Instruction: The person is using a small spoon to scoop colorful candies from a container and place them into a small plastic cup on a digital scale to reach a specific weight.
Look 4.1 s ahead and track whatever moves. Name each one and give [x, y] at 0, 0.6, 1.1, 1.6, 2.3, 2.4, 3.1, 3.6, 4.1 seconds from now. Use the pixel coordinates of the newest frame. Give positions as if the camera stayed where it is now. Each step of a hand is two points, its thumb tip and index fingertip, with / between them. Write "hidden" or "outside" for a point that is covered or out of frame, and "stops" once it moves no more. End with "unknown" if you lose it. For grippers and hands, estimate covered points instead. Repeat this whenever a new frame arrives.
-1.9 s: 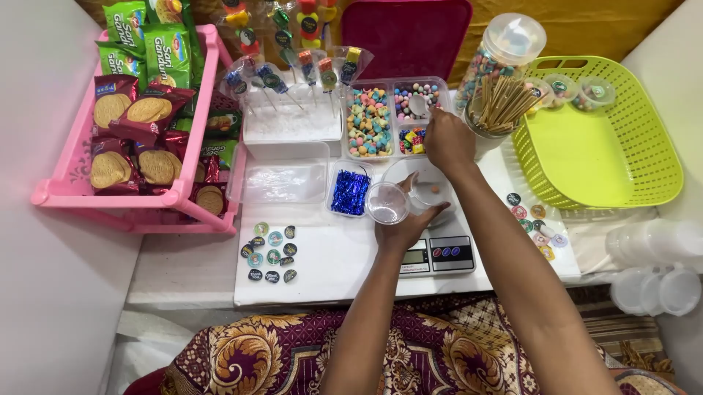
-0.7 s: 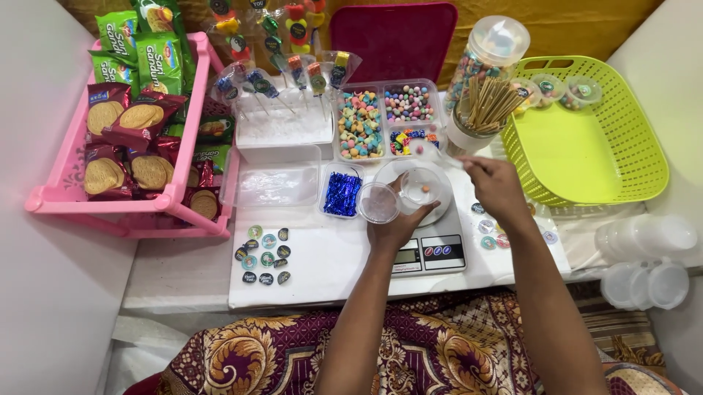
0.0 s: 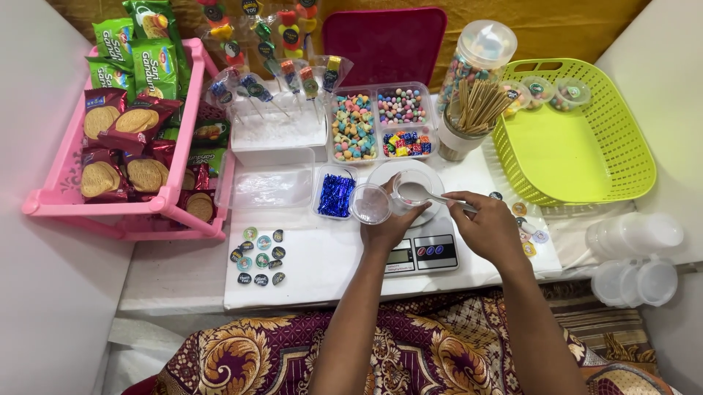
small clear plastic spoon: [427, 195] [426, 195] [429, 199] [440, 146] [393, 110] [393, 111] [411, 138] [432, 190] [424, 196]
right hand: [453, 207]/[446, 201] [445, 206]/[446, 201] [448, 210]/[449, 205] [450, 164]/[448, 158] [406, 119]/[403, 120] [406, 118]/[403, 121] [442, 147]/[435, 154] [463, 201]/[459, 202] [450, 205]/[448, 203]

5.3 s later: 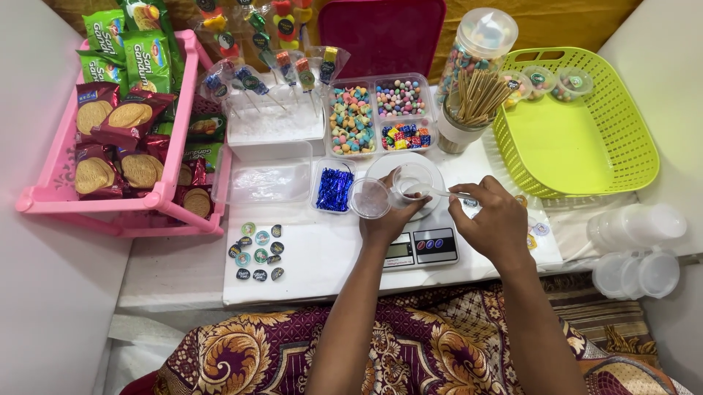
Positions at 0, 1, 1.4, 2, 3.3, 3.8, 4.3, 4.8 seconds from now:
small clear plastic spoon: [431, 192] [406, 94] [402, 94] [403, 97] [435, 181] [423, 189] stops
right hand: [454, 199]/[454, 194] [411, 114]/[414, 115] [408, 106]/[408, 113] [417, 108]/[407, 118] [469, 197]/[457, 198] [455, 205]/[448, 200] [447, 202]/[444, 197] [450, 199]/[448, 195]

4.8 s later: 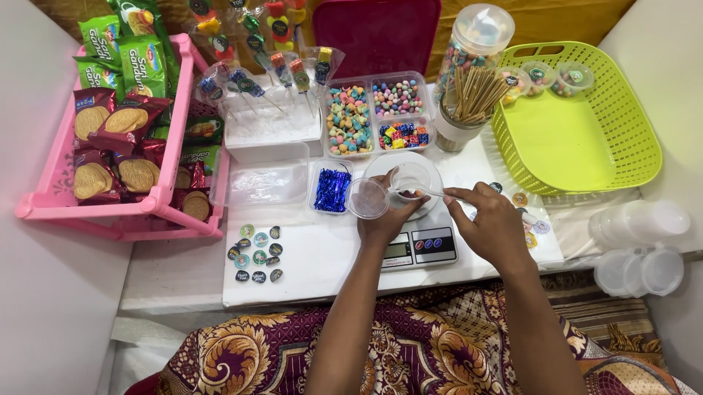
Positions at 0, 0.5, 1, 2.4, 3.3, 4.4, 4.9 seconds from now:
small clear plastic spoon: [426, 191] [429, 193] [430, 185] [388, 93] [389, 93] [397, 115] [422, 185]
right hand: [448, 200]/[447, 195] [455, 200]/[454, 199] [456, 195]/[457, 193] [394, 107]/[393, 111] [399, 105]/[394, 110] [419, 131]/[411, 141] [458, 195]/[446, 202]

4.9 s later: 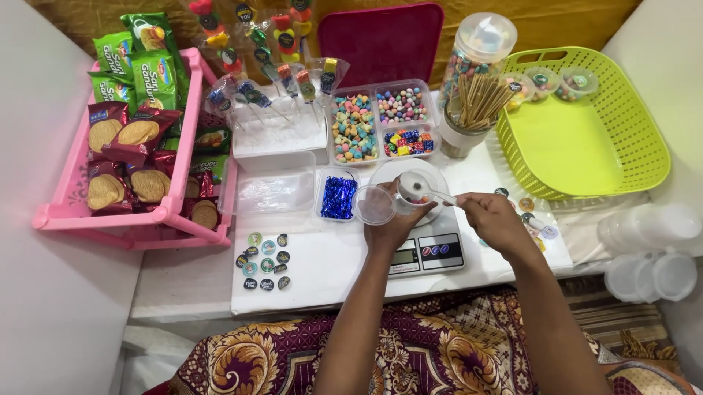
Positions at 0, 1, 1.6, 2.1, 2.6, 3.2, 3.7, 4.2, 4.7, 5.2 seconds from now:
small clear plastic spoon: [427, 192] [427, 200] [429, 198] [429, 198] [435, 194] [441, 143] [424, 111] [412, 117] [414, 116] [407, 119]
right hand: [465, 202]/[452, 210] [451, 214]/[448, 208] [455, 215]/[451, 205] [454, 214]/[452, 204] [460, 207]/[455, 198] [452, 158]/[451, 151] [429, 137]/[431, 132] [424, 130]/[427, 137] [428, 129]/[427, 142] [430, 133]/[427, 144]

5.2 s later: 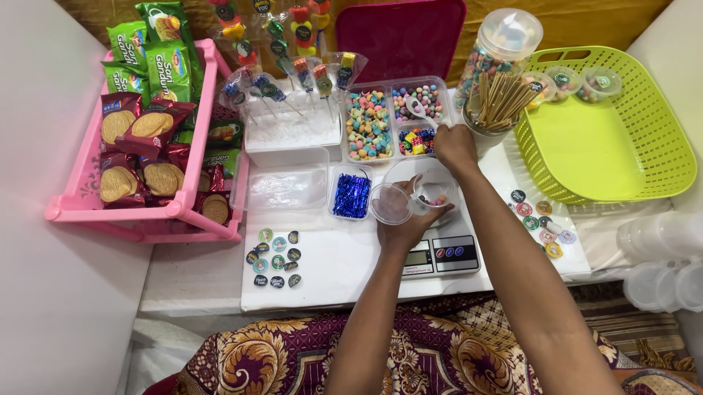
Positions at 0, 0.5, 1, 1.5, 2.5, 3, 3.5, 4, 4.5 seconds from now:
small clear plastic spoon: [423, 114] [422, 114] [435, 140] [456, 191] [449, 194] [447, 192] [447, 191] [450, 191] [453, 186]
right hand: [446, 129]/[443, 141] [443, 130]/[440, 144] [468, 156]/[463, 168] [500, 204]/[494, 217] [476, 205]/[472, 199] [476, 205]/[477, 201] [475, 204]/[475, 199] [478, 204]/[478, 200] [481, 200]/[479, 196]

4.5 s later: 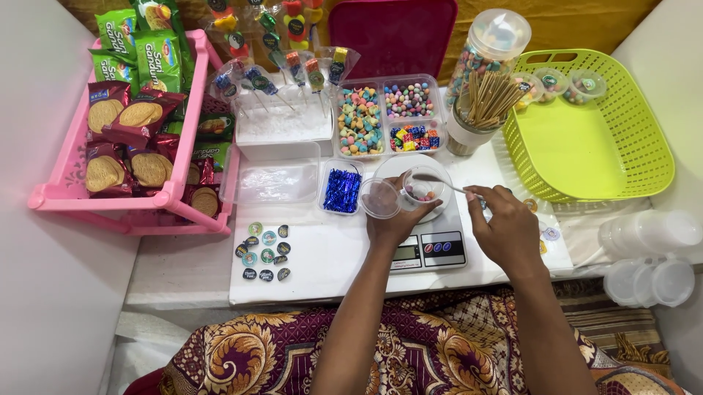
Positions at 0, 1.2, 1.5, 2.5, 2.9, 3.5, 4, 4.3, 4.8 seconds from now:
small clear plastic spoon: [443, 182] [422, 107] [419, 110] [450, 155] [441, 187] [437, 184] [441, 194] [436, 189] [437, 188]
right hand: [469, 196]/[468, 192] [429, 129]/[432, 130] [435, 122]/[429, 124] [486, 165]/[474, 169] [477, 201]/[465, 195] [459, 201]/[453, 193] [464, 200]/[462, 200] [457, 196]/[454, 196] [456, 195]/[452, 195]

